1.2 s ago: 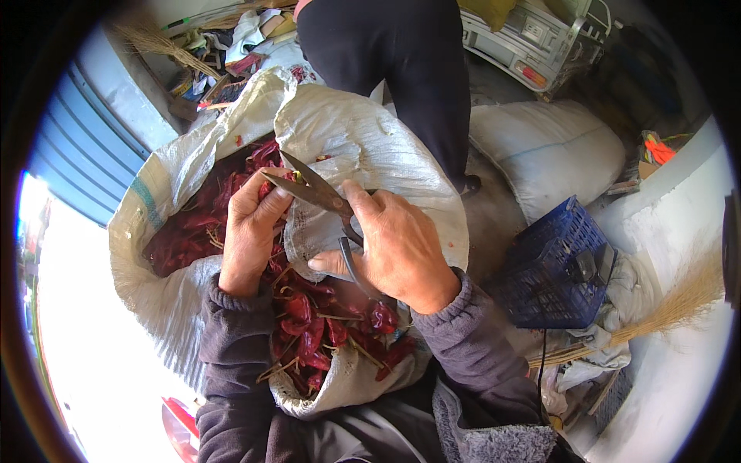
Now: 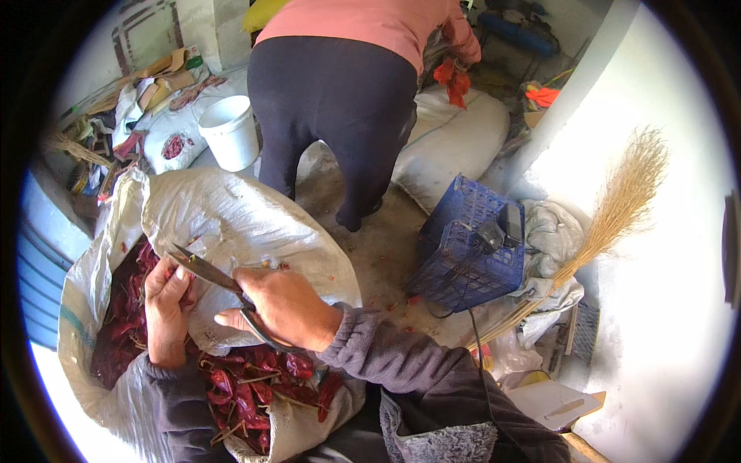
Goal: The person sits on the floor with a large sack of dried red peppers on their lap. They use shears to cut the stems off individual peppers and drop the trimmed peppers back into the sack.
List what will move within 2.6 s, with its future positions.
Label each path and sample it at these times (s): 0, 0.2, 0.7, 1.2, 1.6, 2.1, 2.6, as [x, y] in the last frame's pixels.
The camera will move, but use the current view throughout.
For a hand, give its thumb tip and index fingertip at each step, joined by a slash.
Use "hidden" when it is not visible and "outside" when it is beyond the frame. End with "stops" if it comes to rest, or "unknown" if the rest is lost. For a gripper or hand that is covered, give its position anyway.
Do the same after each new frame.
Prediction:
black-handled metal shears: [241, 292] [239, 298] [249, 260] [240, 279] [245, 288] [253, 294] [243, 291]
handful of dried red peppers: [183, 285] [186, 284] [197, 286] [184, 292] [188, 296] [193, 293] [158, 306]
left hand: [183, 266]/[192, 265] [184, 267]/[190, 271] [192, 267]/[199, 270] [176, 274]/[185, 267] [186, 277]/[191, 273] [195, 274]/[204, 271] [148, 273]/[145, 289]
right hand: [227, 317]/[247, 289] [222, 320]/[247, 301] [230, 276]/[239, 290] [239, 343]/[241, 255] [239, 341]/[250, 274] [238, 322]/[260, 293] [230, 326]/[231, 292]

